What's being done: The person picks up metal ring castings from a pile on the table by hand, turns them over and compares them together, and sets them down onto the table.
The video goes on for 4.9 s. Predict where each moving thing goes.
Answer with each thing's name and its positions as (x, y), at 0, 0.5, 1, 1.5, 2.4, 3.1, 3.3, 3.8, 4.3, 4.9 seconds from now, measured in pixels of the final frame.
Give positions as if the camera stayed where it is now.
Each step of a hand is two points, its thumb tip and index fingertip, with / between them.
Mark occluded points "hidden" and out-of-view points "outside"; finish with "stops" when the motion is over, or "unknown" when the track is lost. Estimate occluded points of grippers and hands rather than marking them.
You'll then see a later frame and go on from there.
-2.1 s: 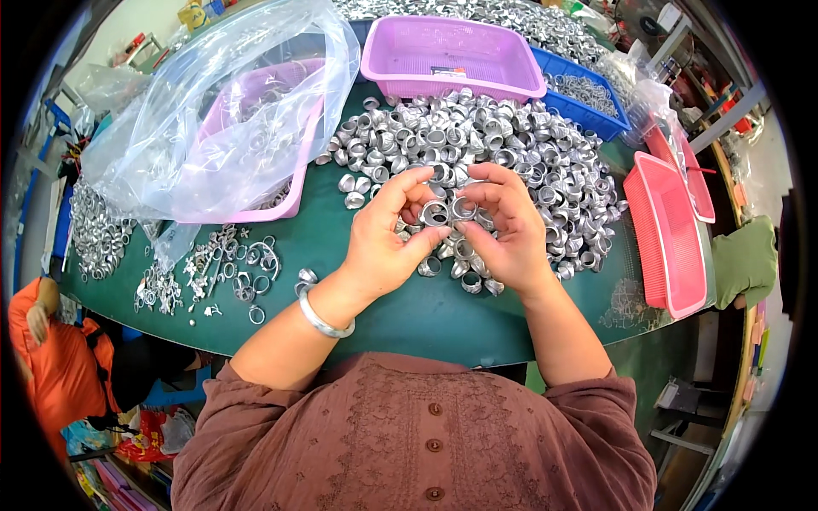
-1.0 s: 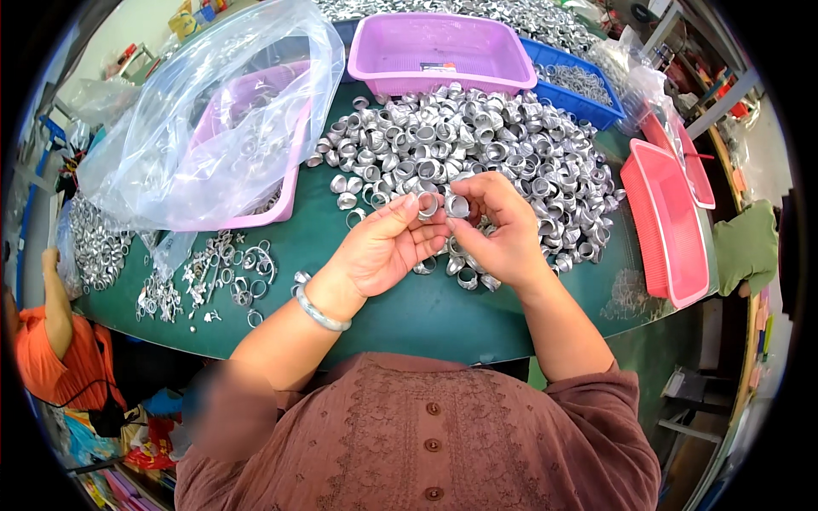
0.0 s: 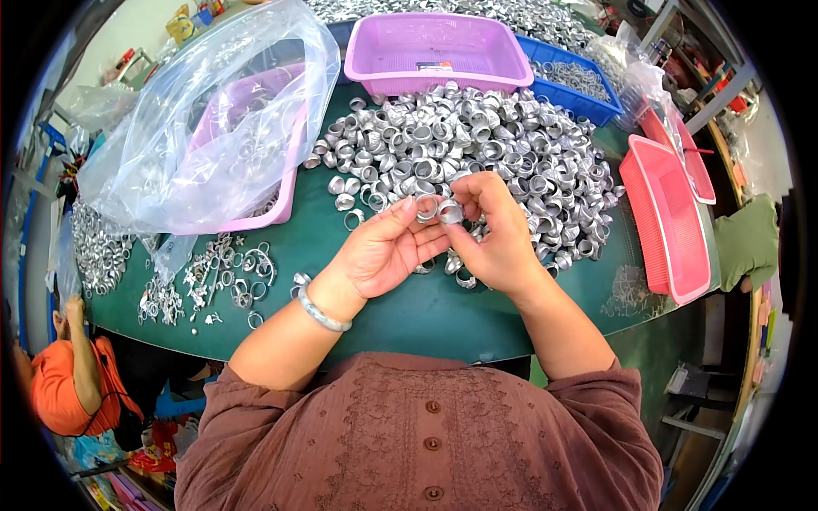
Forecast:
silver ring casting: (427, 208) (365, 184) hidden hidden hidden hidden hidden hidden hidden hidden
silver ring casting: (450, 212) (372, 164) hidden hidden hidden hidden hidden hidden hidden hidden
silver ring casting: hidden hidden hidden (486, 152) (455, 216) (456, 222) (451, 226) (452, 225) (457, 220) (454, 216)
left hand: (408, 198)/(437, 200) (356, 150)/(383, 143) (261, 100)/(260, 75) (444, 144)/(438, 120) (419, 225)/(429, 193) (424, 234)/(429, 205) (424, 235)/(430, 205) (413, 223)/(427, 203) (400, 216)/(427, 207) (398, 215)/(420, 201)
right hand: (454, 222)/(457, 191) (467, 187)/(475, 170) (465, 145)/(470, 135) (482, 166)/(489, 152) (459, 232)/(459, 202) (460, 240)/(451, 195) (452, 241)/(459, 187) (454, 243)/(451, 209) (471, 228)/(451, 203) (470, 228)/(448, 198)

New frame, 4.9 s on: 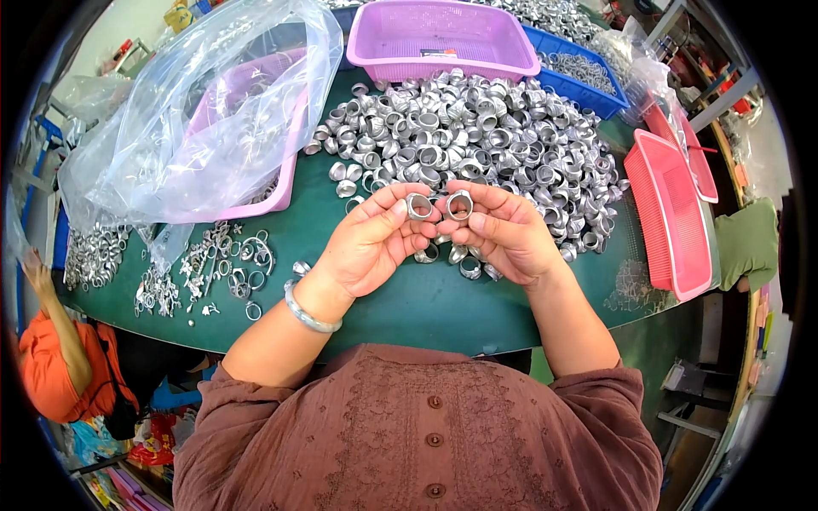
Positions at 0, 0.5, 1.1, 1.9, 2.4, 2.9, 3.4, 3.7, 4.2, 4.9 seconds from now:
silver ring casting: (419, 206) (419, 206) hidden hidden hidden hidden hidden hidden hidden (418, 223)
silver ring casting: (459, 204) (455, 203) (452, 210) (445, 218) (443, 219) (442, 219) (443, 236) (445, 237) (453, 231) (484, 140)
left hand: (402, 203)/(424, 188) (403, 203)/(428, 189) (429, 226)/(441, 216) (428, 224)/(440, 220) (428, 223)/(443, 221) (430, 225)/(442, 221) (439, 237)/(440, 240) (438, 235)/(440, 239) (422, 221)/(432, 224) (406, 216)/(437, 190)
right hand: (476, 217)/(453, 186) (473, 212)/(454, 191) (460, 228)/(458, 196) (448, 236)/(453, 206) (446, 236)/(448, 208) (446, 236)/(445, 207) (453, 234)/(448, 223) (452, 231)/(447, 225) (461, 214)/(459, 213) (492, 143)/(490, 121)

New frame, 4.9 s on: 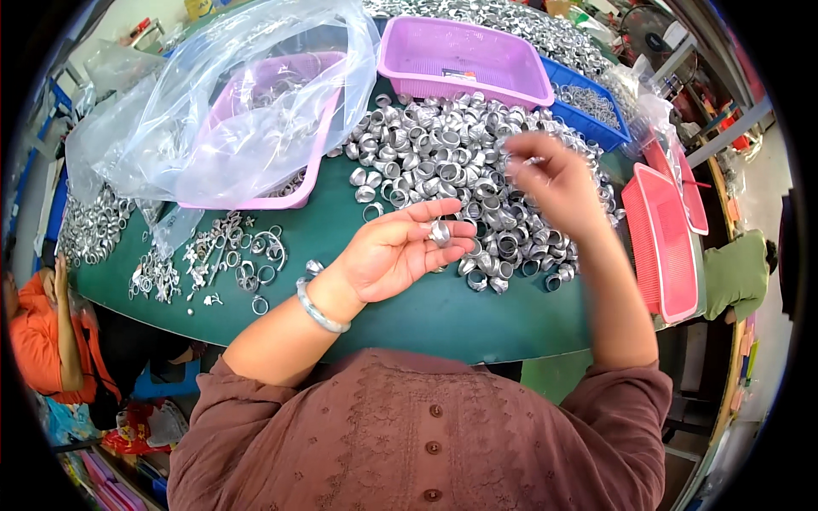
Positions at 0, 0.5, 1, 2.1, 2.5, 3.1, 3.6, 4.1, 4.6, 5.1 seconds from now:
silver ring casting: (440, 233) (446, 238) (427, 216) hidden hidden hidden hidden hidden hidden hidden
left hand: (431, 224)/(460, 204) (441, 226)/(474, 207) (421, 205)/(445, 193) (428, 250)/(429, 237) (435, 236)/(447, 243) (429, 237)/(446, 241) (430, 239)/(444, 233) (442, 275)/(448, 219) stops
right hand: (514, 167)/(514, 147) (454, 255)/(458, 228) (477, 243)/(490, 214) (471, 279)/(477, 259) (467, 285)/(485, 246) (465, 286)/(481, 240) (463, 283)/(476, 242) stops

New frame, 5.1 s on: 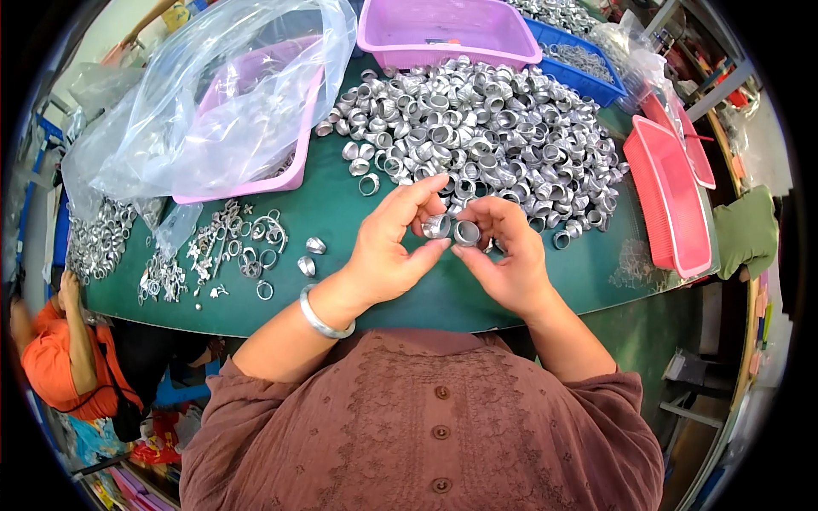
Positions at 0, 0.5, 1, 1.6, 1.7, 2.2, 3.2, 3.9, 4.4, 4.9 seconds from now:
silver ring casting: (436, 227) (433, 238) (433, 244) (428, 236) (425, 233) (423, 241) (424, 245) hidden hidden hidden
silver ring casting: (465, 233) (460, 234) (457, 239) (451, 230) (449, 228) (454, 232) (454, 238) (398, 147) hidden hidden
left hand: (440, 246)/(441, 178) (439, 247)/(453, 189) (449, 255)/(460, 222) (446, 249)/(451, 218) (446, 247)/(451, 216) (446, 245)/(457, 212) (447, 251)/(454, 223) (392, 165)/(392, 126) (389, 124)/(407, 97) (483, 189)/(484, 179)
right hand: (461, 248)/(472, 208) (460, 249)/(465, 208) (476, 228)/(464, 213) (494, 221)/(481, 216) (492, 224)/(484, 217) (470, 242)/(467, 226) (462, 239)/(457, 241) (496, 216)/(489, 219) (517, 185)/(517, 173) (535, 184)/(534, 174)

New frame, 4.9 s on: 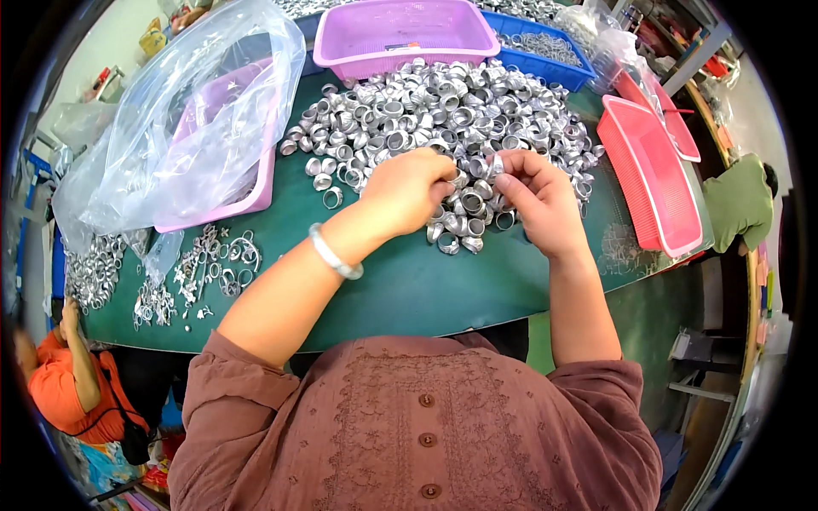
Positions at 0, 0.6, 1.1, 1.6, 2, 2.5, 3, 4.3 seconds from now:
silver ring casting: (495, 167) (431, 221) (427, 225) (425, 225) (424, 227) (431, 229) (432, 235) (427, 235)
left hand: (448, 190)/(448, 181) (403, 245)/(410, 233) (402, 247)/(412, 234) (402, 244)/(412, 231) (405, 248)/(414, 233) (388, 228)/(393, 185) (383, 229)/(398, 186) (408, 254)/(415, 217)
right hand: (498, 180)/(497, 169) (440, 231)/(424, 223) (432, 235)/(419, 231) (431, 235)/(417, 233) (434, 229)/(420, 234) (446, 237)/(431, 211) (445, 243)/(431, 210) (433, 247)/(439, 192)

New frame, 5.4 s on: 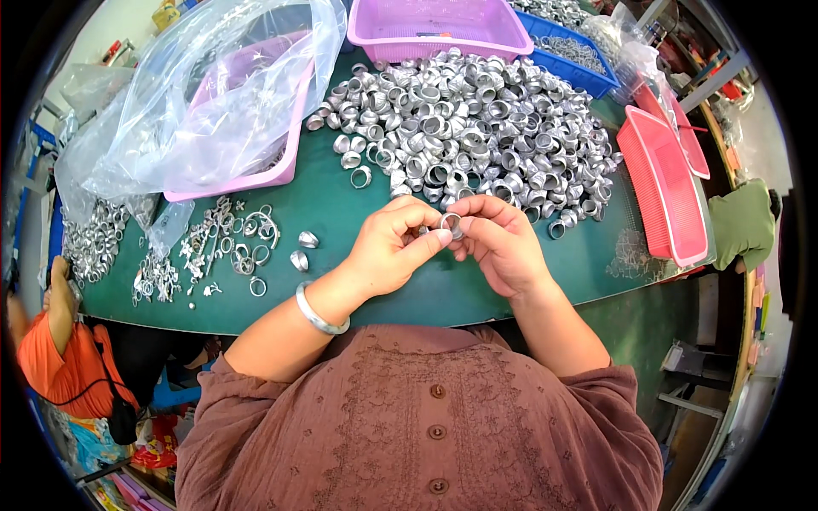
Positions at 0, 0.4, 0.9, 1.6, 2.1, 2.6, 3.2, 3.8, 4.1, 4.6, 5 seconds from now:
silver ring casting: (423, 231) (423, 234) hidden hidden hidden hidden hidden hidden (265, 69) hidden hidden
silver ring casting: (451, 225) (453, 227) (447, 222) (439, 220) (439, 222) (444, 224) (446, 222) (436, 195) (451, 172) (449, 175) (434, 191)
left hand: (442, 236)/(444, 229) (445, 237)/(446, 235) (443, 220)/(446, 228) (432, 213)/(441, 215) (432, 213)/(442, 217) (435, 219)/(438, 220) (437, 222)/(436, 223) (421, 203)/(425, 187) (285, 79)/(270, 44) (385, 151)/(389, 133) (424, 207)/(437, 200)
right hand: (465, 219)/(456, 210) (462, 217)/(454, 212) (466, 215)/(451, 211) (458, 222)/(457, 211) (454, 228)/(455, 214) (456, 225)/(456, 215) (460, 223)/(457, 210) (453, 196)/(453, 166) (465, 182)/(467, 145) (463, 182)/(464, 137) (450, 188)/(443, 143)

